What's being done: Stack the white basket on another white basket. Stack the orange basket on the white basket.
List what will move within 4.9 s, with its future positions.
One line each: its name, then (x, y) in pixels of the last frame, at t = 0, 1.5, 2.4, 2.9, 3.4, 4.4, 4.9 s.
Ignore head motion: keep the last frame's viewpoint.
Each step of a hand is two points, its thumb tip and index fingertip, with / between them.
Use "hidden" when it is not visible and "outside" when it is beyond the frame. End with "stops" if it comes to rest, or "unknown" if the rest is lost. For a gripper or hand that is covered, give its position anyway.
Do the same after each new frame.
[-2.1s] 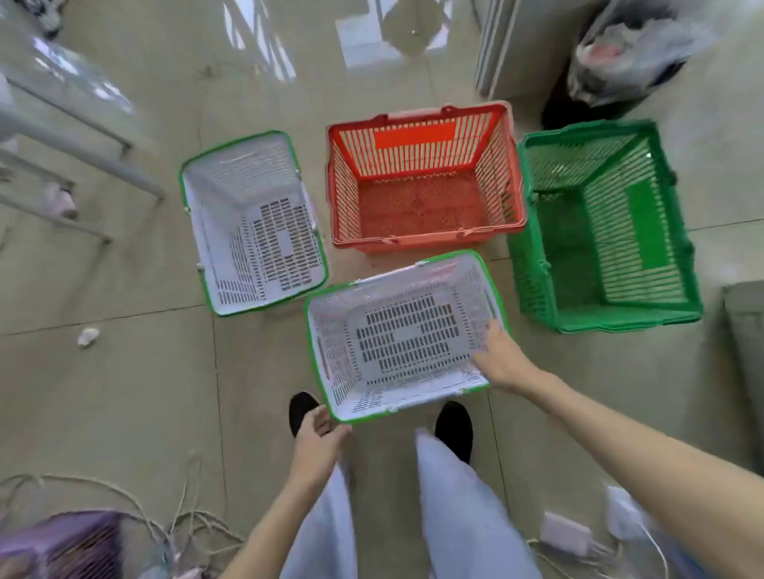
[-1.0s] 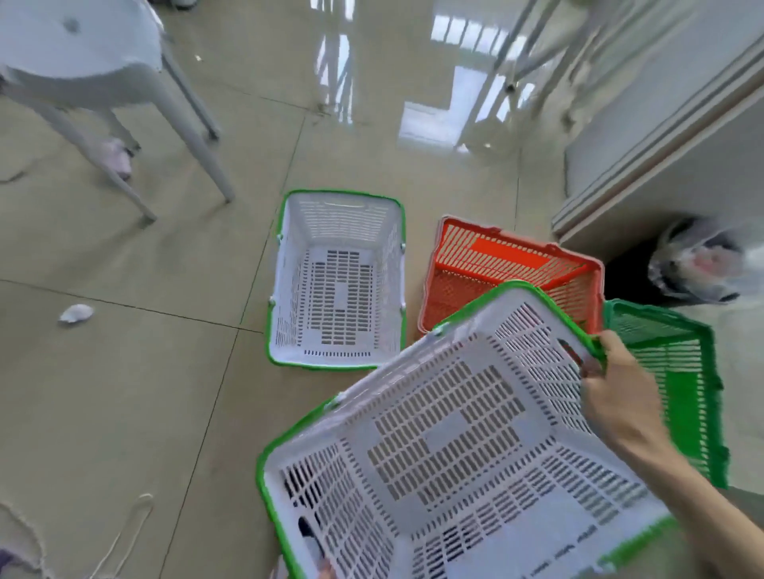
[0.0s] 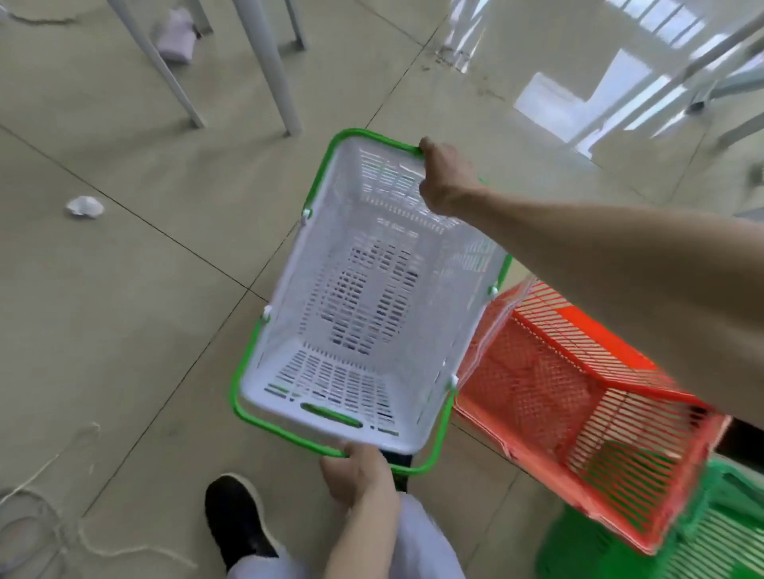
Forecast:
white basket with green handles: (368, 298) (443, 312) (411, 287) (397, 285) (398, 283) (432, 300) (432, 300)
left hand: (344, 448)/(344, 460) (497, 380)/(490, 377) (323, 285)/(288, 271) (318, 286)/(308, 288) (328, 287)/(319, 267) (573, 309)/(564, 274) (586, 335)/(579, 305)
right hand: (438, 176)/(427, 152) (589, 543)/(592, 536) (458, 359)/(461, 352) (449, 359)/(449, 359) (464, 373)/(450, 374) (579, 495)/(544, 497) (580, 496)/(560, 498)

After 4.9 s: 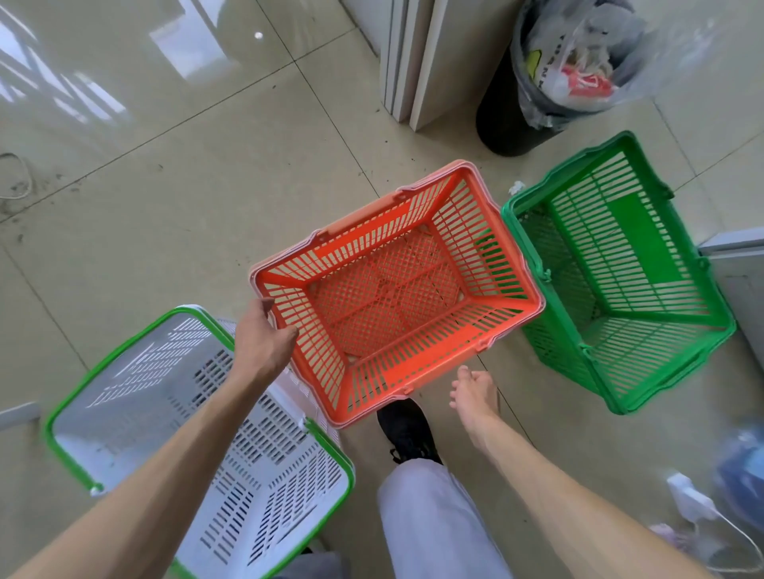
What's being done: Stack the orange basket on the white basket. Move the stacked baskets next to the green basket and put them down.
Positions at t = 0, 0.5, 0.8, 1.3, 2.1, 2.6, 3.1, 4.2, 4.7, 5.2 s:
white basket with green handles: (209, 444) (209, 444) (209, 444) (209, 444) (203, 452) (100, 563) (236, 384) (419, 298) (398, 313) (433, 294)
orange basket: (396, 293) (396, 293) (396, 293) (396, 293) (396, 293) (396, 293) (396, 293) (396, 293) (397, 294) (445, 280)
left hand: (302, 319)/(280, 298) (299, 328)/(263, 309) (296, 336)/(258, 316) (213, 422)/(169, 422) (162, 518)/(158, 518) unknown
right hand: (460, 365)/(454, 382) (452, 367)/(447, 383) (446, 371)/(441, 384) (399, 422)/(398, 432) (271, 408)/(283, 396) (242, 528)/(252, 520) (377, 546)/(397, 526) (436, 367)/(433, 376) (438, 382)/(445, 380) (502, 438)/(500, 412)

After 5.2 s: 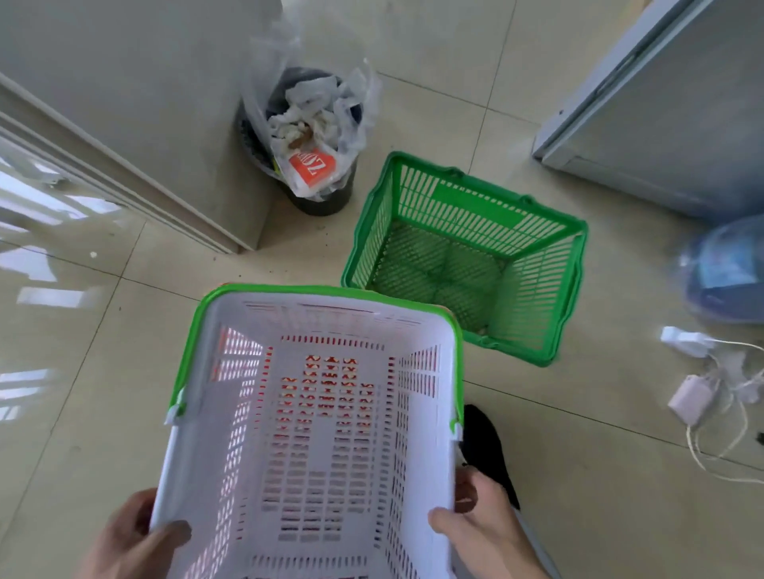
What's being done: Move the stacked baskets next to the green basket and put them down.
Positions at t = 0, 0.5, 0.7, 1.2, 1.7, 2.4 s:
white basket with green handles: (314, 442) (510, 290) (524, 256) (491, 264) (474, 275) (476, 263)
orange basket: (314, 424) (492, 290) (511, 262) (485, 269) (458, 291) (422, 327)
left hand: (198, 534)/(192, 503) (426, 408)/(412, 402) (506, 375)/(503, 379) (485, 348)/(490, 348) (467, 331)/(449, 349) (434, 386)/(434, 374)
right hand: (437, 528)/(430, 495) (689, 227)/(674, 227) (632, 137)/(624, 142) (533, 183)/(528, 183) (522, 219)/(527, 178) (456, 344)/(457, 357)

